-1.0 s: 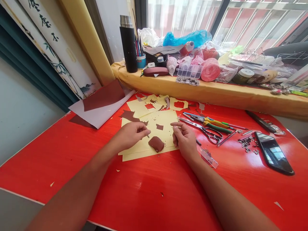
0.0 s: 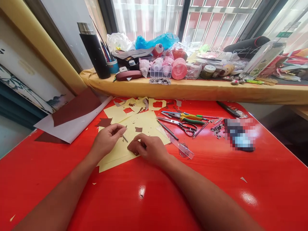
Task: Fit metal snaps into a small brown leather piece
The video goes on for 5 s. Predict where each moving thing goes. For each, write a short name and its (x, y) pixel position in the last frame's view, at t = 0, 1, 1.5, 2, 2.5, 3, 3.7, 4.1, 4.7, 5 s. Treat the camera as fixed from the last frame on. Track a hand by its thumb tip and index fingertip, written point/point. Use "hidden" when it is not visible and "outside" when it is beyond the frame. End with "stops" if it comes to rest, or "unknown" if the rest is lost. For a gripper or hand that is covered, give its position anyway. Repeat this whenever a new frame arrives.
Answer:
small metal snap: hidden hidden hidden (154, 123) (135, 133) (139, 135) (136, 135) (135, 134) (139, 137) (139, 137)
left hand: (127, 128)/(125, 131) (168, 126)/(168, 129) (169, 126)/(168, 129) (154, 123)/(149, 123) (137, 136)/(135, 137) (138, 137)/(136, 137) (136, 137)/(139, 135) (137, 135)/(136, 137) (141, 137)/(139, 139) (142, 138)/(140, 138)
right hand: (138, 144)/(133, 143) (140, 143)/(138, 146) (142, 138)/(139, 140) (142, 137)/(139, 136) (137, 137)/(136, 135) (139, 135)/(138, 137) (138, 135)/(137, 137) (148, 137)/(147, 138) (234, 145)/(230, 144) (225, 142)/(224, 140)

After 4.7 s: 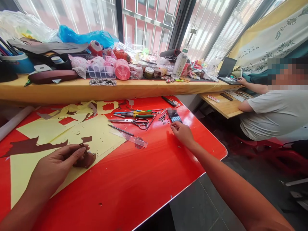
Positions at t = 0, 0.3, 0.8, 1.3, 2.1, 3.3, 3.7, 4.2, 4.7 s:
small metal snap: hidden hidden (162, 123) (127, 137) (87, 147) (88, 145) (86, 148) (88, 148) hidden
left hand: (86, 146)/(86, 149) (88, 146)/(87, 148) (87, 149)/(86, 148) (90, 148)/(93, 150) (86, 149)/(86, 155) (86, 148)/(83, 156) (87, 149)/(85, 153) (89, 149)/(87, 155) (88, 150)/(89, 155)
right hand: (172, 126)/(170, 127) (167, 126)/(167, 125) (164, 124)/(164, 125) (126, 136)/(132, 139) (83, 147)/(91, 150) (86, 145)/(93, 147) (83, 147)/(91, 149) (87, 147)/(92, 150) (85, 150)/(90, 151)

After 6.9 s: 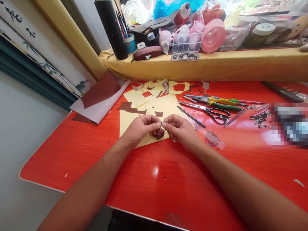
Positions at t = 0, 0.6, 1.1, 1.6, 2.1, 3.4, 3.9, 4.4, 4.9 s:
left hand: (164, 124)/(160, 126) (163, 125)/(160, 128) (163, 126)/(159, 127) (157, 123)/(159, 125) (162, 127)/(164, 127) stops
right hand: (160, 123)/(165, 126) (159, 125)/(165, 127) (160, 125)/(163, 127) (164, 120)/(165, 125) (162, 121)/(166, 130) (160, 125)/(163, 131) (159, 125)/(162, 131) stops

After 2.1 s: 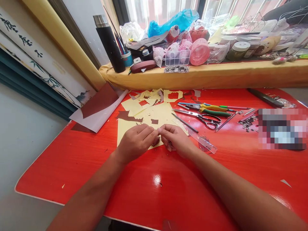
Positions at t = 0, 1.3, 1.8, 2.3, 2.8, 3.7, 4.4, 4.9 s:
left hand: (156, 134)/(158, 134) (157, 134)/(155, 135) stops
right hand: (156, 129)/(160, 136) (154, 132)/(157, 138) (153, 132)/(156, 138) (153, 134)/(154, 140) (154, 134)/(155, 139) (155, 134)/(156, 138) (155, 135)/(156, 139) (157, 136)/(158, 139)

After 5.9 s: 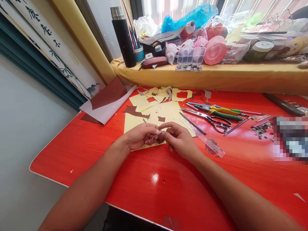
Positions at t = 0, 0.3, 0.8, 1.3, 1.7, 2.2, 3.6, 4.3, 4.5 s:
small brown leather piece: (161, 138) (161, 138) (161, 138) (161, 138) (161, 138) (161, 138) (160, 135) (156, 132) (157, 133)
left hand: (160, 134)/(158, 136) (160, 132)/(158, 135) (162, 132)/(159, 135) (164, 131)/(161, 131) (165, 131)/(161, 132) (164, 129)/(160, 129) (156, 132)/(159, 131) (157, 127)/(159, 128) (158, 128)/(159, 129)
right hand: (161, 132)/(158, 130) (160, 132)/(158, 131) (161, 131)/(162, 131) (162, 129)/(164, 131) (162, 130)/(164, 132) (163, 129)/(166, 131) (164, 128)/(167, 131) (159, 136)/(161, 138) (160, 135)/(162, 137)

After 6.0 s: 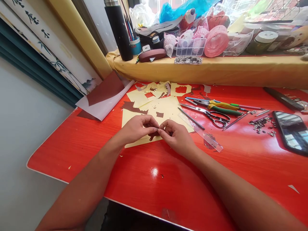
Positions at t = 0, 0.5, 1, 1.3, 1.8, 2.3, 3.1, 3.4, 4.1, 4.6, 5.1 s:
small brown leather piece: (154, 133) (155, 132) (155, 132) (156, 132) (157, 133) (157, 132) (158, 124) stops
left hand: (159, 130)/(158, 129) (159, 128)/(158, 128) (159, 130)/(157, 130) (159, 130)/(157, 129) (160, 128)/(158, 127) (160, 128)/(159, 128) (159, 125)/(159, 127) stops
right hand: (160, 131)/(162, 133) (159, 130)/(159, 129) (160, 130)/(161, 132) (160, 130)/(160, 132) (161, 128)/(161, 130) (160, 127)/(162, 129) (163, 125)/(162, 125) (164, 125)/(163, 125) stops

